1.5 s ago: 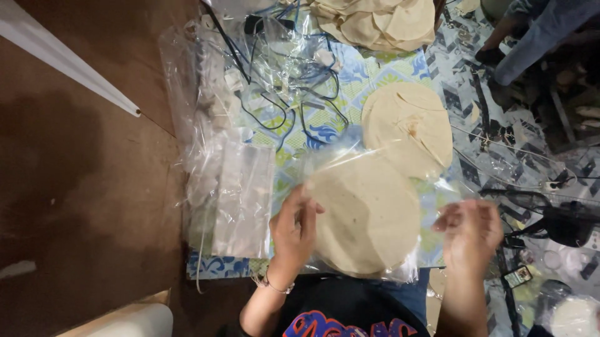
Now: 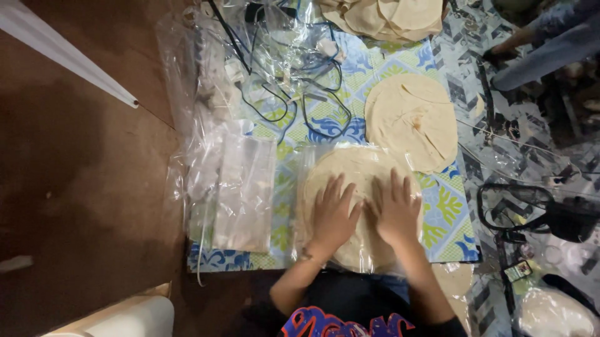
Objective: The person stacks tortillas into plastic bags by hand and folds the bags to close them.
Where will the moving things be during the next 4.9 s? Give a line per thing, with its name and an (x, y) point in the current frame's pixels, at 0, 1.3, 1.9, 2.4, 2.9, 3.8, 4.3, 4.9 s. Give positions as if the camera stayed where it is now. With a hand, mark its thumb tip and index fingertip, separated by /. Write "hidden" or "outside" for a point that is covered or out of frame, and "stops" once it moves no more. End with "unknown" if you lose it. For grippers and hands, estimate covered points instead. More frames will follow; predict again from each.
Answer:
tortilla with central brown mark: (412, 123) (413, 121) (414, 118) (473, 89) (438, 122) (356, 200) (357, 210) (355, 207)
creased tortilla with few spots: hidden hidden hidden (422, 100) (387, 109) stops
left hand: (357, 206)/(349, 187) (284, 209)/(284, 201) (276, 209)/(283, 216) (279, 207)/(287, 215) (295, 211)/(297, 211) (324, 231)/(334, 223) (326, 211)/(316, 204) (296, 210)/(297, 211)
right hand: (369, 201)/(382, 178) (385, 145)/(391, 136) (439, 115)/(430, 111) (520, 57)/(505, 45) unknown

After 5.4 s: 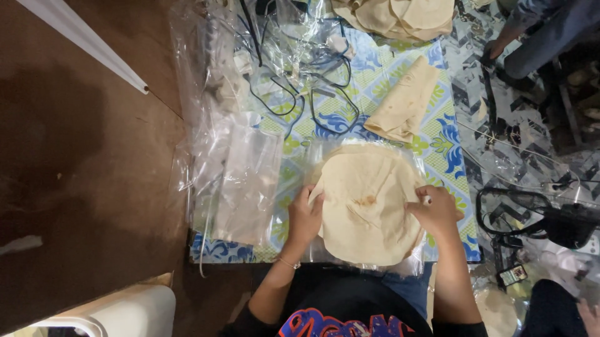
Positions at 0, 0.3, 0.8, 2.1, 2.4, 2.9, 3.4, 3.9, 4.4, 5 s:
clear plastic sheet: hidden hidden hidden (229, 176) (344, 200) (365, 205) stops
left hand: (322, 194)/(317, 188) (318, 185)/(315, 183) (324, 218)/(311, 194) (232, 166)/(227, 170) (394, 235)/(396, 230) (342, 204)/(337, 184) (325, 208)/(314, 188) (332, 235)/(321, 218) (352, 229)/(344, 199) (358, 237)/(345, 198)
right hand: (405, 209)/(417, 196) (423, 199)/(435, 199) (421, 227)/(438, 209) (426, 216)/(437, 204) (422, 212)/(400, 194) (420, 198)/(423, 196) (408, 192)/(423, 179) (422, 185)/(445, 172) (422, 211)/(450, 192) (423, 246)/(446, 214)

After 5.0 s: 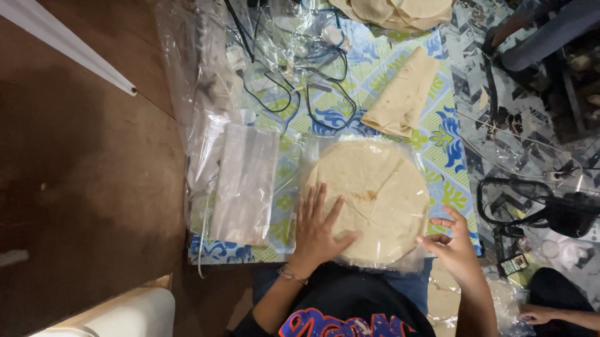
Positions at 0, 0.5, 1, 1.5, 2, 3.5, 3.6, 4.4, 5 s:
creased tortilla with few spots: (402, 95) (402, 95) (402, 95) (374, 111) (358, 97) (365, 86) (365, 87) (380, 100) (432, 94)
brown-spotted tortilla: hidden hidden hidden (410, 90) (401, 85) (407, 87) (407, 89) (414, 82) (488, 94)
left hand: (356, 234)/(342, 195) (363, 221)/(350, 181) (306, 204)/(285, 178) (294, 194)/(289, 181) (305, 187)/(308, 176) (365, 115)/(357, 107) (362, 116)/(354, 108) (370, 114)/(356, 107) (427, 72)/(421, 72)
right hand: (422, 241)/(445, 207) (399, 197)/(413, 173) (417, 143)/(428, 131) (386, 86)/(390, 84) (358, 97)/(367, 95) (365, 117)/(369, 110) (367, 111)/(372, 109) (401, 98)/(404, 98) (521, 85)/(504, 86)

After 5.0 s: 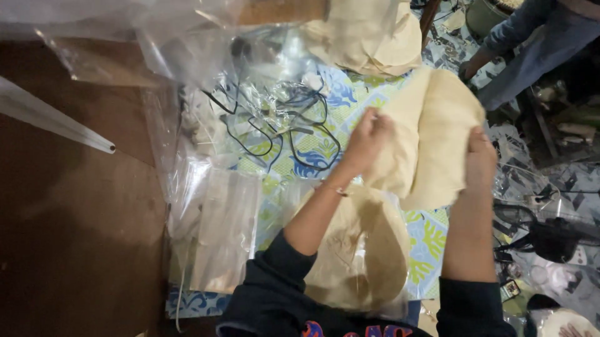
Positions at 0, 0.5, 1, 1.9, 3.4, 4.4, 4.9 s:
creased tortilla with few spots: (394, 140) (276, 190) (310, 248) (350, 235) stops
brown-spotted tortilla: (448, 136) (458, 119) (388, 149) stops
clear plastic sheet: hidden hidden hidden hidden (235, 216) (469, 209) (450, 244)
left hand: (387, 119)/(383, 117) (242, 187)/(260, 166) (289, 252)/(313, 220) (301, 218)/(289, 203) (236, 225)/(234, 214) (306, 249)/(290, 235) (199, 218)/(192, 209)
right hand: (478, 126)/(464, 126) (436, 129)/(437, 127) (365, 199)/(349, 207) (391, 225)/(405, 215) (391, 250)/(414, 231) (521, 251)/(492, 251) (499, 258)/(446, 230)

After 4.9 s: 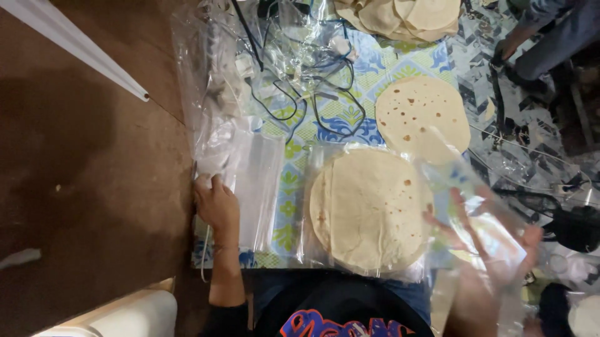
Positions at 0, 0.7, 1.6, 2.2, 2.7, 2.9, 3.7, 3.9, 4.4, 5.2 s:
brown-spotted tortilla: (422, 119) (422, 119) (422, 119) (422, 119) (422, 119) (422, 119) (422, 119) (422, 119) (422, 119) (501, 99)
clear plastic sheet: (478, 220) (370, 204) (369, 211) hidden hidden hidden hidden hidden hidden hidden
clear plastic sheet: (246, 192) (246, 192) (240, 179) (405, 217) (370, 209) (370, 210) (371, 207) (373, 205) (329, 228) (329, 228)
left hand: (222, 182)/(216, 173) (332, 203)/(324, 194) (239, 171)/(230, 168) (360, 222)/(346, 187) (330, 215)/(322, 215) (320, 220)/(315, 223) (299, 211)/(293, 203) (373, 199)/(367, 179) (289, 201)/(278, 188) (456, 193)/(450, 137)
right hand: (535, 231)/(480, 202) (424, 225)/(429, 230) (464, 224)/(462, 238) (466, 273)/(443, 267) (422, 213)/(429, 227) (420, 221)/(425, 231) (458, 228)/(475, 221) (386, 188)/(399, 165) (448, 154)/(469, 154) (546, 88)/(553, 78)

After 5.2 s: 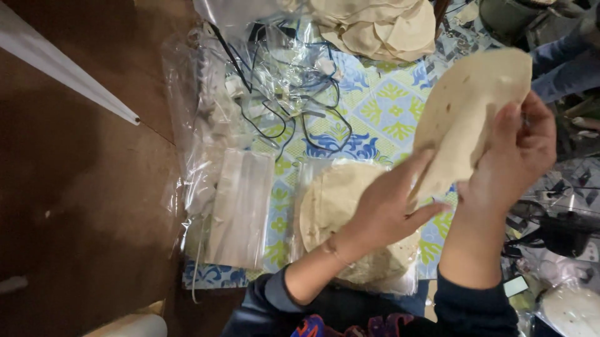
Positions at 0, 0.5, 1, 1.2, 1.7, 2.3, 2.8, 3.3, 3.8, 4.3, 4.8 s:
brown-spotted tortilla: (467, 117) (375, 209) (354, 191) (352, 201) (382, 194) (190, 225) (316, 273) (357, 214) (355, 216) (360, 223) (360, 223)
plain pale tortilla: hidden hidden (388, 226) (403, 226) (391, 152) (528, 116) (395, 131) stops
left hand: (431, 208)/(422, 155) (389, 251)/(402, 196) (381, 222)/(382, 216) (369, 217)/(372, 214) (273, 205)/(278, 205) (175, 237)/(178, 216) (300, 249)/(312, 231) (307, 183)/(311, 182) (313, 218)/(298, 196) (298, 233)/(283, 216) (244, 212)/(242, 202)
right hand: (507, 106)/(513, 97) (396, 231)/(407, 203) (404, 227)/(397, 214) (438, 213)/(423, 206) (514, 199)/(506, 188) (520, 122)/(508, 109) (388, 172)/(384, 158) (404, 212)/(407, 205) (403, 227)/(426, 204) (405, 243)/(432, 219) (407, 235)/(421, 218)

